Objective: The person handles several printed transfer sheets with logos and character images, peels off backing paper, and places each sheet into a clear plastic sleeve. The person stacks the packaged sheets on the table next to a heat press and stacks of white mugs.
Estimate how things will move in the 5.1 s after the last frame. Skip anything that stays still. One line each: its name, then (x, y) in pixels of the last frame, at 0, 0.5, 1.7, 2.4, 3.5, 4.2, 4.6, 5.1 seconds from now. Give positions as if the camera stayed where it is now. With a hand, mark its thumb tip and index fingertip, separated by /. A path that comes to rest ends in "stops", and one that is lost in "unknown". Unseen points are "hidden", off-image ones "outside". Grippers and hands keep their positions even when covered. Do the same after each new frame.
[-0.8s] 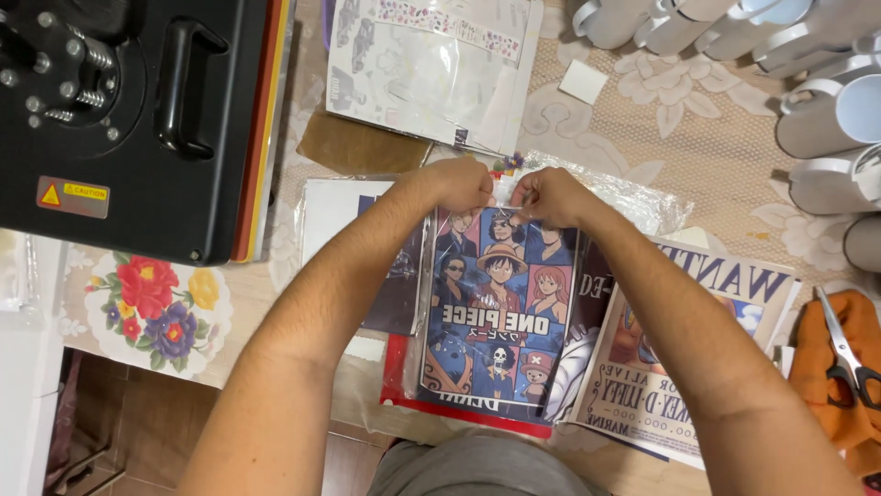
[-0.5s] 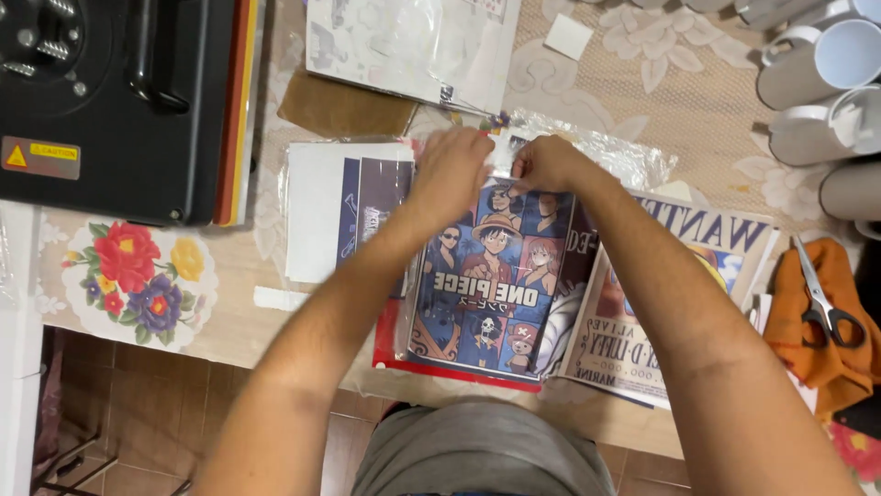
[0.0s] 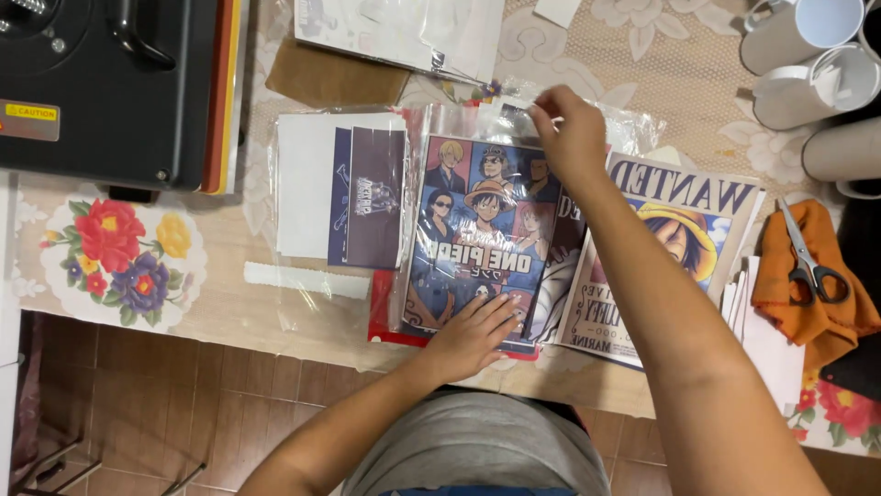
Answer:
stack of printed sheets topped by Wanted poster: (663, 259) (663, 259) (663, 259) (663, 259) (650, 271) (639, 261) (694, 258) (709, 261)
left hand: (504, 356)/(520, 317) (557, 386)/(555, 361) (393, 319)/(395, 319) (428, 368)/(429, 324) (568, 208)/(558, 164) (604, 244)/(614, 248) (596, 268)/(587, 232) (369, 284)/(341, 248)
right hand: (530, 119)/(533, 118) (543, 322)/(540, 312) (405, 353)/(405, 336) (439, 369)/(441, 328) (594, 344)/(590, 318) (710, 269)/(738, 253) (731, 260)/(791, 235) (490, 306)/(498, 264)

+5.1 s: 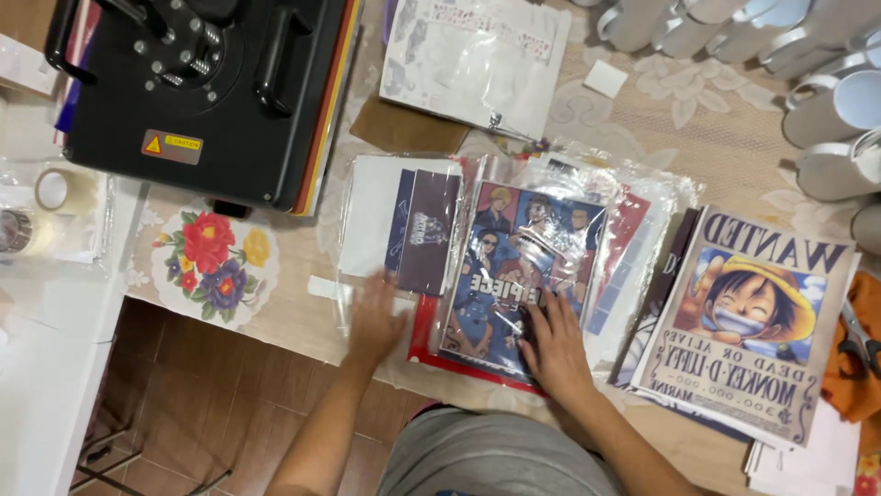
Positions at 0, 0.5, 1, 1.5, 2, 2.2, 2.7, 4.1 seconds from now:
left hand: (412, 310)/(391, 275) (348, 264)/(333, 266) (351, 267)/(344, 267) (348, 265)/(343, 266) (333, 264)/(335, 263) (331, 259)/(331, 255) (549, 344)/(569, 306) (589, 347)/(586, 303)
right hand: (522, 341)/(532, 302) (430, 347)/(436, 300) (486, 324)/(495, 300) (557, 338)/(581, 315) (582, 325)/(620, 305) (605, 290)/(653, 281) (618, 266)/(638, 276) (611, 272)/(611, 270)

